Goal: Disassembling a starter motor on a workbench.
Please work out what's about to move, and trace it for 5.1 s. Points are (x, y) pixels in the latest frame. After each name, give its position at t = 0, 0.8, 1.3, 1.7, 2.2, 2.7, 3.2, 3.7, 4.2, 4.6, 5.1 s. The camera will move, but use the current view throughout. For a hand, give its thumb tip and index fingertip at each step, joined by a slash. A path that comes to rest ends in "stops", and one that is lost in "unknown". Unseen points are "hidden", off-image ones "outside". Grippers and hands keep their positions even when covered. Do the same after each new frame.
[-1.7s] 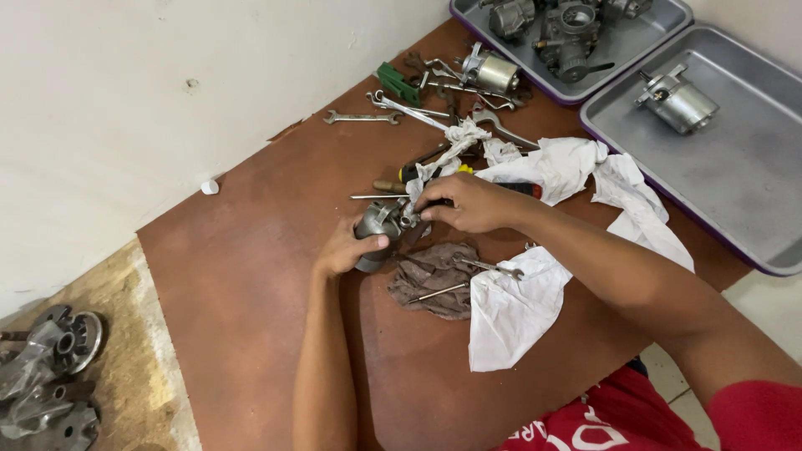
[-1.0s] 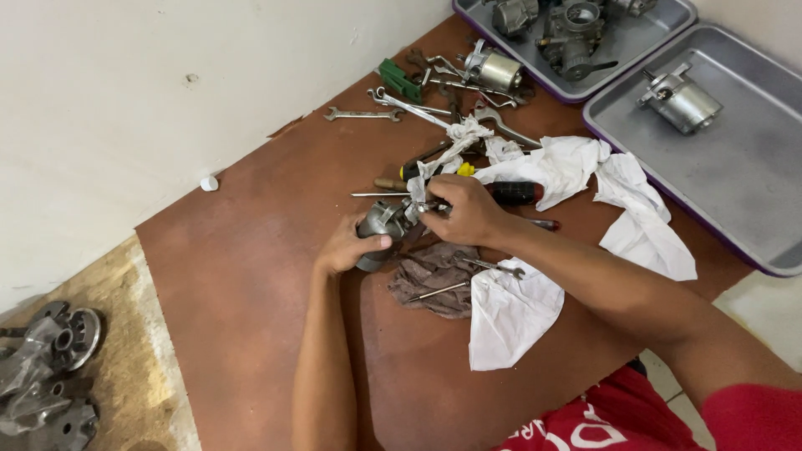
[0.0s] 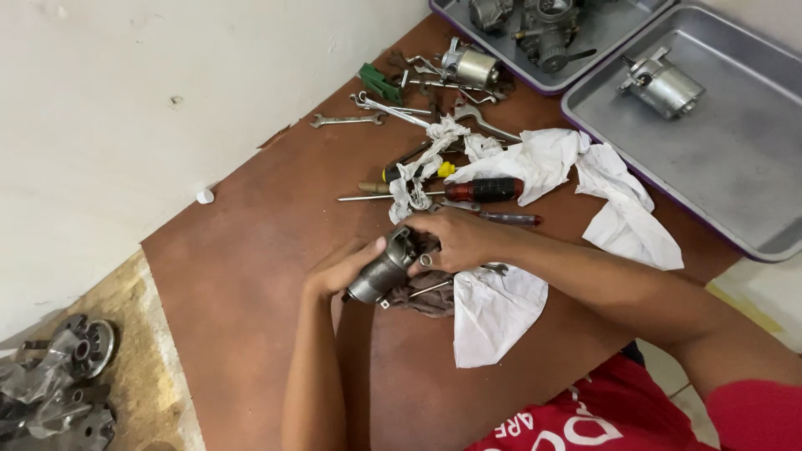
dark starter motor body: (382, 269) (393, 265) (397, 270) stops
silver combination wrench: (426, 258) (424, 259) (420, 257) (422, 244) (433, 203) (427, 207) (436, 184) (428, 197) (430, 203) (423, 218) (412, 217)
left hand: (390, 243)/(393, 260) (413, 253)/(399, 254) (411, 244)/(397, 248) (418, 266)/(399, 248) (418, 262)/(399, 242) (411, 253)/(401, 248) (413, 253)/(405, 250) (412, 252)/(405, 251) (410, 252)/(402, 250) (409, 248)/(402, 250) (406, 243)/(402, 251)
right hand: (410, 279)/(397, 235) (414, 277)/(401, 239) (413, 274)/(414, 246) (431, 282)/(422, 239) (440, 211)/(428, 204) (435, 210)/(431, 201) (443, 194)/(436, 195) (442, 206)/(436, 215) (435, 225)/(425, 207) (425, 230)/(420, 226) (416, 229)/(411, 227)

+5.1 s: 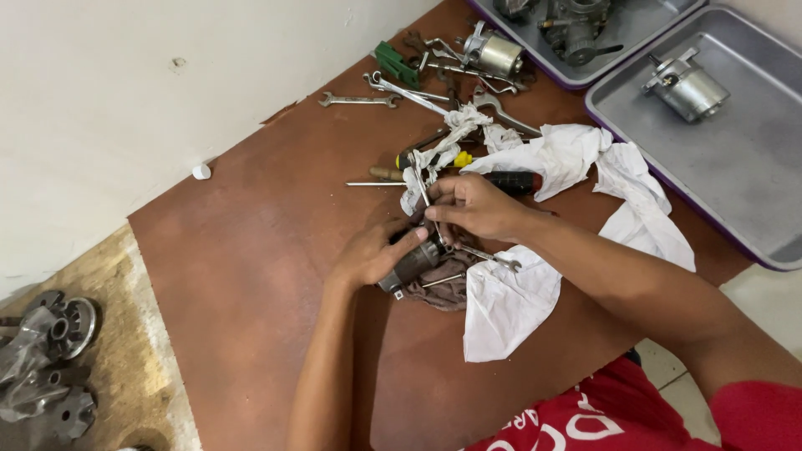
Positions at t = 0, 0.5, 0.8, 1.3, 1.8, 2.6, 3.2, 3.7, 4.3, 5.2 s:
silver combination wrench: (427, 200) (457, 262) (481, 285) (446, 199) (429, 201) (468, 283) (443, 194) (427, 197) (480, 276) (436, 221)
left hand: (421, 228)/(412, 236) (417, 222)/(413, 237) (417, 223)/(413, 236) (417, 223)/(412, 239) (413, 219)/(413, 234) (404, 219)/(410, 238) stops
right hand: (430, 214)/(424, 211) (461, 268)/(445, 261) (465, 281)/(454, 275) (438, 203)/(430, 200) (421, 205)/(412, 199) (457, 282)/(442, 271) (436, 199)/(421, 175) (421, 204)/(414, 194) (466, 278)/(454, 269) (443, 235)/(448, 233)

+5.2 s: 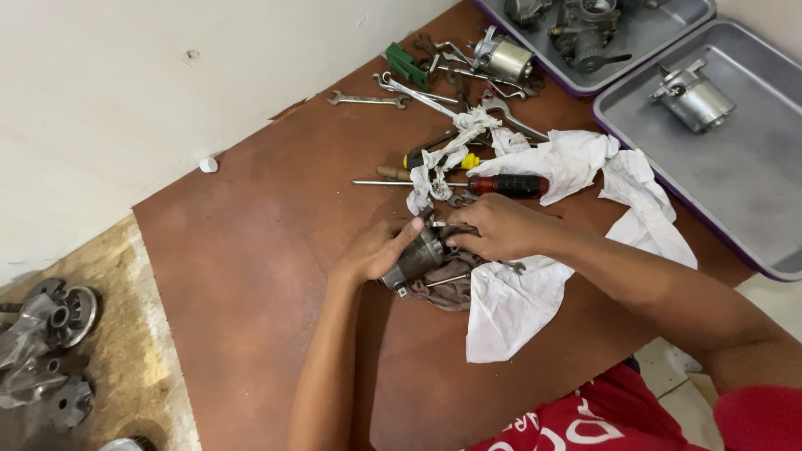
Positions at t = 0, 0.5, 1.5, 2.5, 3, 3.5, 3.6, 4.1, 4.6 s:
silver combination wrench: (444, 224) (456, 235) (460, 241) (459, 240) hidden hidden hidden hidden hidden
right hand: (450, 239)/(455, 237) (454, 244)/(453, 236) (455, 248)/(447, 236) (454, 251)/(447, 237) (455, 255)/(445, 231) (458, 249)/(451, 233) (455, 255)/(447, 233) stops

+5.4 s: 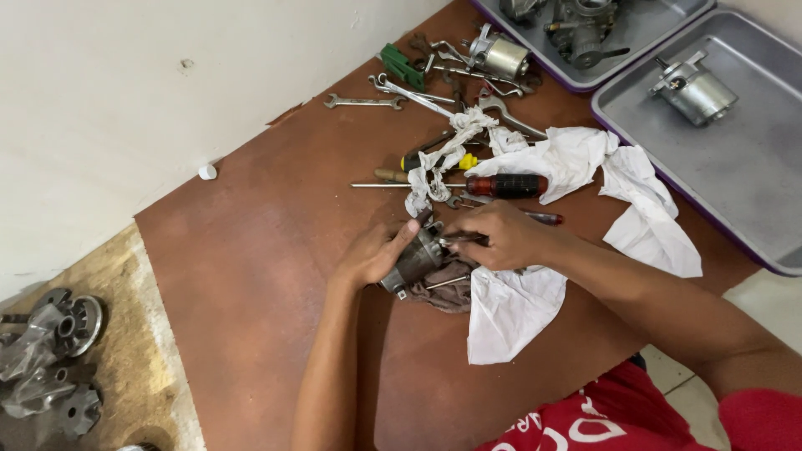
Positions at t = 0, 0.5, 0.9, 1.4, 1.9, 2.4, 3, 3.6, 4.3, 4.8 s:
silver combination wrench: hidden hidden hidden hidden hidden (467, 211) (467, 211) (507, 188) (496, 198) (488, 205)
long thin through bolt: hidden hidden hidden (445, 242) (444, 242) (447, 238) (450, 238) (474, 224) stops
right hand: (452, 249)/(448, 237) (450, 243)/(459, 245) (454, 246)/(462, 238) (461, 237)/(461, 240) (453, 246)/(457, 242) (460, 244)/(465, 235) (462, 244)/(468, 230) (505, 218)/(517, 214) (507, 232)/(522, 227) (506, 216)/(501, 203)

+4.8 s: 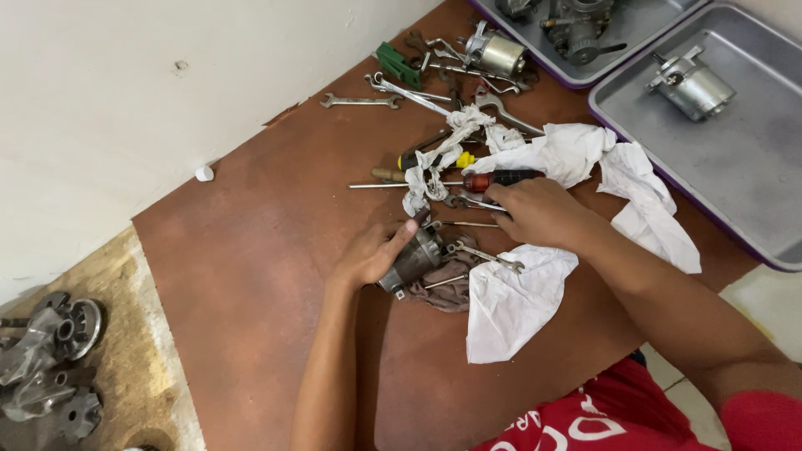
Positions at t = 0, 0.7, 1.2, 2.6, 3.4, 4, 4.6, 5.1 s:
dark starter motor body: (412, 258) (411, 258) (412, 257) (413, 257) (408, 261) (418, 218) (418, 230) (419, 235)
silver combination wrench: (486, 204) (467, 219) (444, 280) (443, 276) (429, 280) stops
left hand: (408, 224)/(411, 247) (405, 224)/(409, 246) (402, 226)/(404, 250) (402, 222)/(408, 247) (381, 200)/(398, 211) (319, 196)/(374, 174) (396, 227)/(389, 185) (406, 219)/(395, 198)
right hand: (503, 214)/(499, 201) (490, 234)/(492, 223) (475, 294)/(478, 281) (474, 269)/(473, 254) (424, 284)/(406, 231) (425, 249)/(424, 199) (428, 224)/(424, 238) (408, 276)/(415, 251)

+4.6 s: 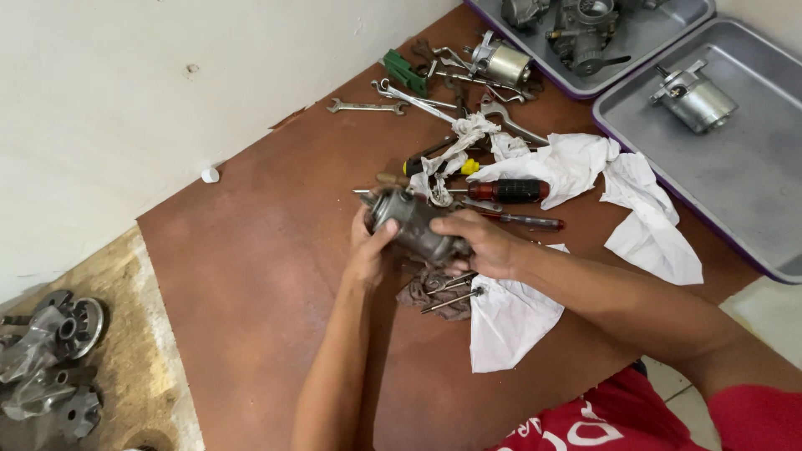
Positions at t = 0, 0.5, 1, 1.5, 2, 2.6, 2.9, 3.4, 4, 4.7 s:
dark starter motor body: (424, 231) (425, 236) (428, 241) (427, 232) (452, 245) (453, 251) (461, 245) (464, 240) (469, 233) (461, 220)
round metal motor end cap: (390, 209) (394, 217) (393, 222) (392, 210) (267, 169) (309, 206) (325, 214) (348, 218) (350, 220) (355, 222)
left hand: (403, 227)/(396, 186) (413, 220)/(402, 199) (405, 228)/(410, 199) (411, 205)/(408, 193) (224, 144)/(261, 140) (295, 184)/(303, 199) (337, 201)/(323, 206) (377, 225)/(351, 195) (384, 238)/(335, 176) (263, 211)/(253, 143)
right hand: (434, 225)/(430, 240) (413, 276)/(421, 251) (415, 276)/(425, 260) (415, 267)/(434, 225) (442, 277)/(455, 229) (434, 280)/(447, 228) (445, 272)/(458, 219) (446, 266)/(461, 212) (446, 259)/(465, 208) (440, 250)/(459, 199)

